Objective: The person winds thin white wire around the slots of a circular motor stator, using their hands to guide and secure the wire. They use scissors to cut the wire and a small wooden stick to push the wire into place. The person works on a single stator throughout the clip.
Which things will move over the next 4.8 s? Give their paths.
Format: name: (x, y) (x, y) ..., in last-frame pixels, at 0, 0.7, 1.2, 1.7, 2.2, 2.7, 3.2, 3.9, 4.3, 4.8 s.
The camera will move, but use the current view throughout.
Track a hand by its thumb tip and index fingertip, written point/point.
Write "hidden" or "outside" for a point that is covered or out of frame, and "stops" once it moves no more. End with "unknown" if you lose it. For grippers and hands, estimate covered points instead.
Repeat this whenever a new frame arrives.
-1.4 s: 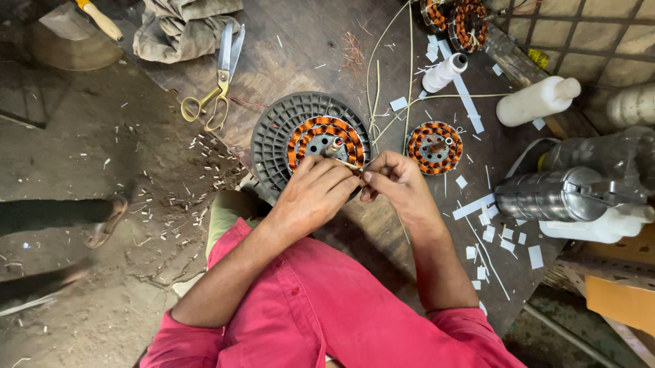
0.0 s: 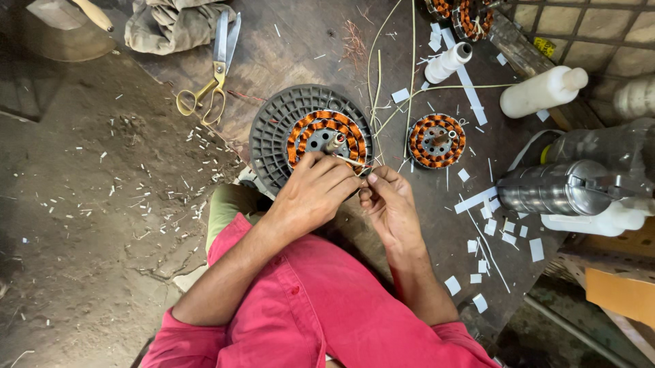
right hand: (373, 175)/(373, 175) (355, 193)/(352, 194) (369, 190)/(372, 189) (387, 184)/(391, 180) (364, 185)/(367, 183) (366, 189)/(363, 194) (363, 189)/(365, 187) (398, 195)/(410, 194) (368, 190)/(367, 186) (421, 194)/(419, 193)

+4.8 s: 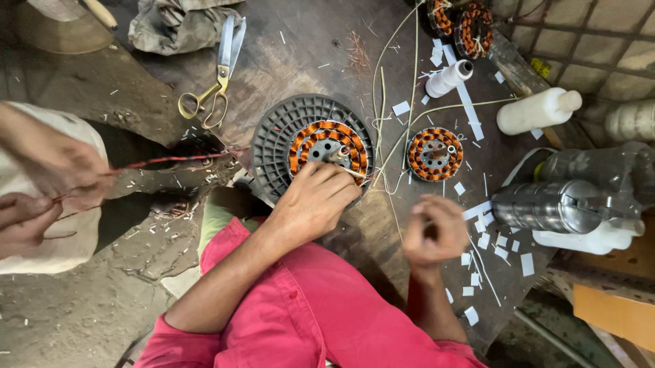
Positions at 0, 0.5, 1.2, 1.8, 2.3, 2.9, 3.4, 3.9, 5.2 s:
thin white wire: (377, 186) (366, 186) (369, 189) (365, 188) stops
right hand: (420, 206)/(418, 205) (363, 196)/(365, 194) (374, 194)/(376, 189) (365, 199)/(364, 204) (348, 231)/(351, 224) (365, 198)/(368, 198) (363, 200)/(369, 196) (359, 208)/(356, 201) (366, 202)/(367, 204)

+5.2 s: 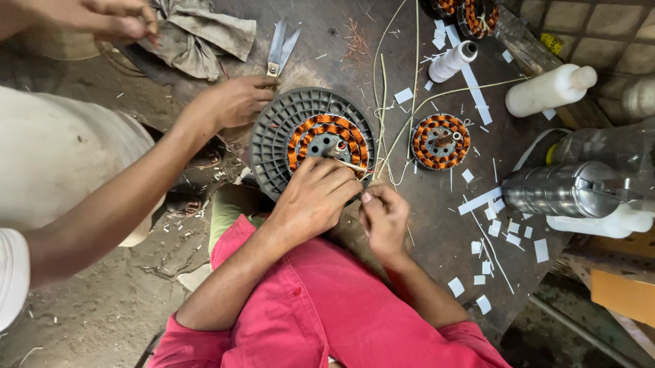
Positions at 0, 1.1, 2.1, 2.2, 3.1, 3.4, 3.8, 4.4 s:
thin white wire: (365, 184) (366, 185) (364, 185) (366, 184) (366, 186) (366, 184) (362, 201) (364, 183)
right hand: (369, 193)/(370, 195) (371, 195)/(369, 198) (366, 195)/(368, 188) (361, 200)/(362, 191) (365, 195)/(367, 193) (373, 195)/(371, 202) (365, 231)/(368, 234) (359, 212)/(377, 204)

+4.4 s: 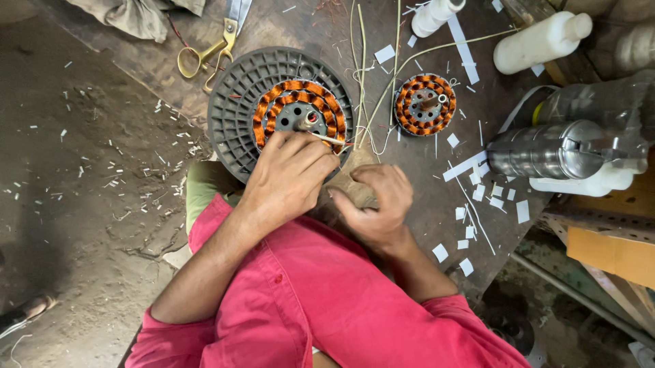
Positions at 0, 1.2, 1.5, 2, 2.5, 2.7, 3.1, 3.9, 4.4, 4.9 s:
right hand: (339, 187)/(358, 178) (343, 171)/(348, 168) (350, 168)/(351, 170) (345, 171)/(351, 169) (346, 168)/(347, 166) (346, 175)/(343, 174) (343, 170)/(350, 172) (346, 167)/(350, 161) (344, 170)/(350, 168) (349, 167)/(346, 167)

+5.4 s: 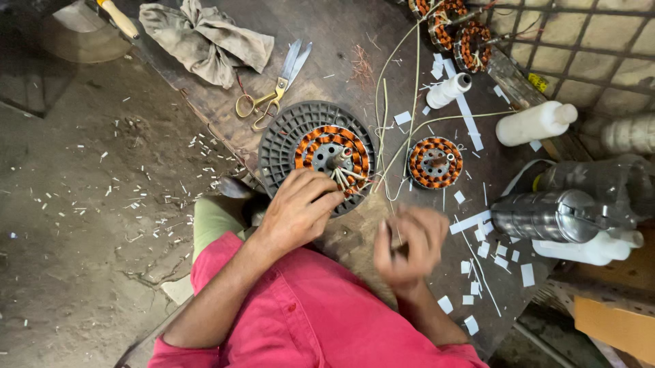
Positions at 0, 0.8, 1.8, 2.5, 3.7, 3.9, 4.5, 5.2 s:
copper-wound motor stator: (332, 159) (341, 173) (333, 163) stops
thin white wire: (360, 192) (353, 205) (360, 194) (366, 190) (377, 188) stops
left hand: (331, 205)/(341, 195) (328, 231)/(344, 203) (350, 204)/(357, 185) (352, 201)/(359, 194) (365, 205)/(368, 193) stops
right hand: (384, 220)/(390, 219) (350, 210)/(355, 205) (359, 205)/(364, 196) (369, 196)/(373, 201) (383, 196)/(385, 193) (382, 197)/(385, 193) (381, 197)/(385, 194) (377, 197)/(379, 191)

